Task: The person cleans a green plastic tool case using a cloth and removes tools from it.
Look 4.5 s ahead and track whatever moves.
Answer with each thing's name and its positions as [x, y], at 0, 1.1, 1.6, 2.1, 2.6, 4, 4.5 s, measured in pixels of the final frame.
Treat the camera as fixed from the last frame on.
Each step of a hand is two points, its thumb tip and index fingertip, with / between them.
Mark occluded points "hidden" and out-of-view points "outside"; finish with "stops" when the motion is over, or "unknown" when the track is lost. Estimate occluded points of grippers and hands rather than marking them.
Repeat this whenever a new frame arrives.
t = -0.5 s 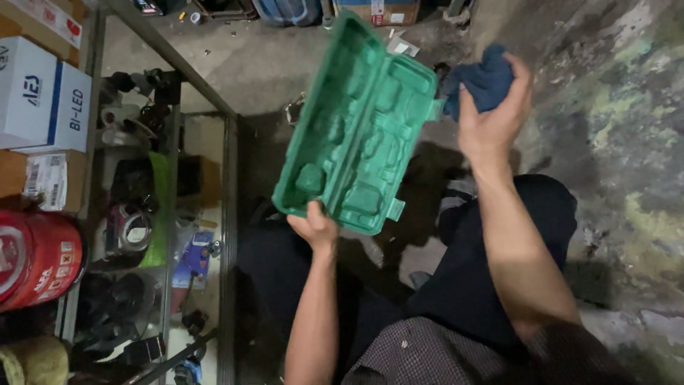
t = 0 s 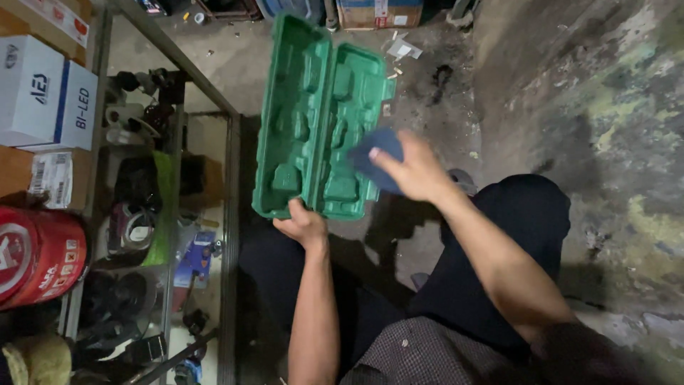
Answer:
green plastic tool case: [323, 123] [372, 166] [363, 166] [382, 184] [389, 207] [328, 142] [287, 129]
dark blue cloth: [377, 158] [366, 150] [402, 107] [443, 90] [405, 102] [389, 125] [367, 178]
left hand: [295, 200]/[295, 196] [325, 205]/[331, 194] [320, 207]/[324, 199] [320, 215]/[324, 202] [343, 212]/[345, 209] [297, 198]/[298, 190] [274, 200]/[279, 197]
right hand: [374, 155]/[384, 140] [366, 157]/[382, 133] [404, 107]/[424, 77] [440, 89]/[464, 67] [401, 109]/[422, 84] [390, 146]/[396, 118] [370, 177]/[363, 162]

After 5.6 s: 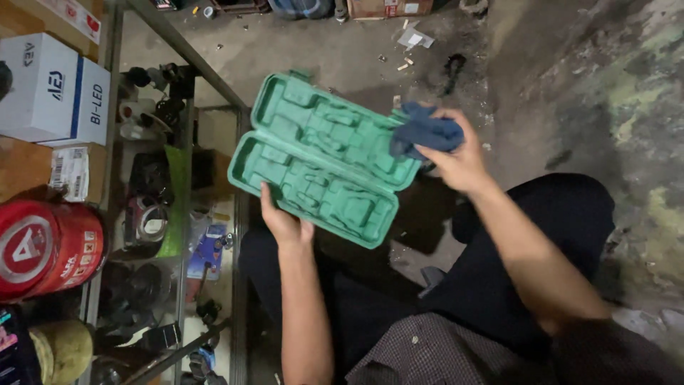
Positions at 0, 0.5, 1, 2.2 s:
green plastic tool case: [324, 158] [295, 152] [272, 144] [264, 159]
dark blue cloth: [425, 133] [364, 188] [380, 190] [563, 77]
left hand: [261, 184]/[279, 164] [253, 200]/[257, 181] [241, 206]/[245, 185] [234, 185]/[233, 187]
right hand: [418, 146]/[432, 119] [368, 211]/[366, 188] [381, 189]/[377, 185] [568, 75]/[596, 52]

